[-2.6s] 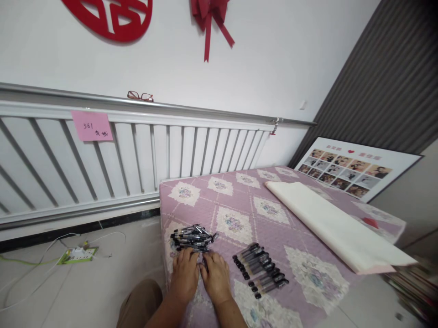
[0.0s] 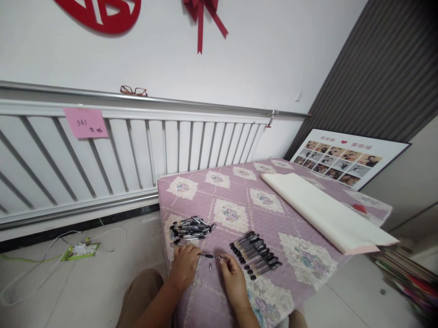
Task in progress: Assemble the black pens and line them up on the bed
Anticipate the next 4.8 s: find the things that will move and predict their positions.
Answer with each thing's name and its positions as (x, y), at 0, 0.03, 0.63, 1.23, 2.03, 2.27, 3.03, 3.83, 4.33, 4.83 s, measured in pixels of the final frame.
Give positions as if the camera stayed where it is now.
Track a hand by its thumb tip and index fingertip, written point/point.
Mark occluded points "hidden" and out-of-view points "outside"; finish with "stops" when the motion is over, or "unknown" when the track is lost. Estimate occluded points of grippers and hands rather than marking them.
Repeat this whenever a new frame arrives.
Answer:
black gel pen: (202, 255) (202, 255) (203, 255) (203, 257) (202, 257) (202, 256) (203, 257) (203, 256) (196, 250) (195, 244)
right hand: (220, 259)/(218, 256) (220, 259)/(218, 256) (217, 262)/(215, 261) (217, 262)/(215, 260) (213, 258)/(212, 267) (214, 260)/(214, 256) (214, 262)/(212, 265) (214, 262)/(212, 262) (219, 259)/(216, 257) (213, 262)/(211, 261)

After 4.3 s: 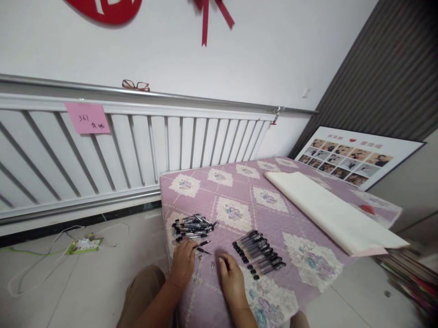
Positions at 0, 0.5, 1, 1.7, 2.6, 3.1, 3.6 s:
black gel pen: (198, 249) (197, 242) (204, 251) (207, 257) (206, 257) (206, 256) (205, 253)
left hand: (194, 249)/(199, 246) (194, 248)/(200, 245) (197, 253)/(204, 251) (201, 256)/(208, 256) (200, 256)/(208, 256) (200, 256)/(207, 255) (197, 253)/(205, 252)
right hand: (221, 259)/(218, 257) (216, 261)/(214, 260) (217, 261)/(217, 254) (218, 262)/(215, 262) (217, 261)/(215, 267) (217, 261)/(215, 258) (220, 260)/(220, 255)

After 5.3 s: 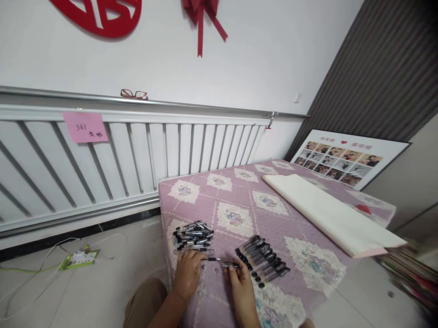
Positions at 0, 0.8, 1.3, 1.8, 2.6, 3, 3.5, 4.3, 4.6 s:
black gel pen: (206, 259) (209, 265) (210, 267) (231, 263) (262, 258) (262, 260) hidden hidden hidden
clear and black pen cap: (231, 264) (222, 266) (221, 267) (242, 261) (272, 253) hidden hidden hidden hidden
left hand: (198, 262)/(208, 259) (201, 265)/(210, 264) (204, 269)/(212, 267) (204, 264)/(206, 262) (203, 263)/(206, 262) (201, 261)/(205, 259) (193, 259)/(200, 251) (196, 260)/(202, 250) (198, 260)/(203, 252)
right hand: (231, 265)/(233, 257) (223, 269)/(222, 260) (222, 269)/(220, 260) unknown

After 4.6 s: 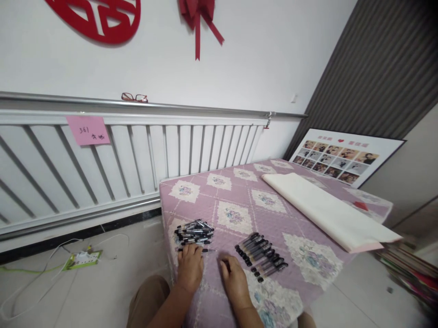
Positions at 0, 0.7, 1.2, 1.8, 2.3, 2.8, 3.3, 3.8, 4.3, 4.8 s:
black gel pen: (198, 250) (199, 254) (200, 256) (201, 258) (202, 257) (202, 257) (203, 258) (204, 260) (205, 262) (206, 264)
left hand: (199, 257)/(204, 249) (202, 259)/(203, 254) (202, 260)/(204, 254) (202, 260)/(203, 256) (203, 260)/(203, 257) (202, 259)/(203, 257) (203, 260)/(204, 257) (204, 262)/(207, 260) (206, 264)/(209, 262) (207, 265)/(210, 263)
right hand: (223, 262)/(220, 261) (228, 266)/(226, 262) (230, 266)/(228, 263) (229, 266)/(226, 266) (228, 267)/(226, 263) (223, 271)/(221, 266) (220, 272)/(217, 268) (222, 272)/(220, 265) (219, 273)/(216, 268) (218, 274)/(214, 270)

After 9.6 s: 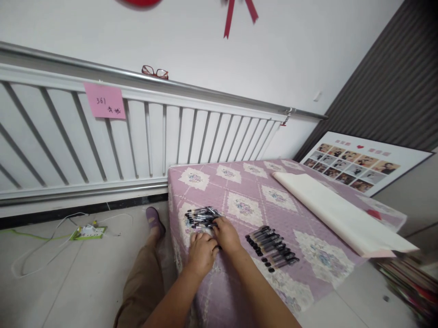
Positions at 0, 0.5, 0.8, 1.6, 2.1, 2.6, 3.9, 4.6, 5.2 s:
black gel pen: (214, 243) (216, 245) (216, 246) (219, 250) (220, 251) (221, 252) (230, 254) (282, 255) (277, 253)
clear and black pen cap: hidden hidden (246, 241) (244, 256) (242, 255) (234, 257) (243, 258) (294, 256) (287, 251)
right hand: (217, 227)/(212, 224) (218, 227)/(215, 226) (245, 241)/(249, 235) (245, 258)/(246, 253) (245, 258)/(245, 253) (235, 259)/(233, 255) (243, 259)/(240, 253) (299, 255)/(294, 249) (293, 247)/(287, 243)

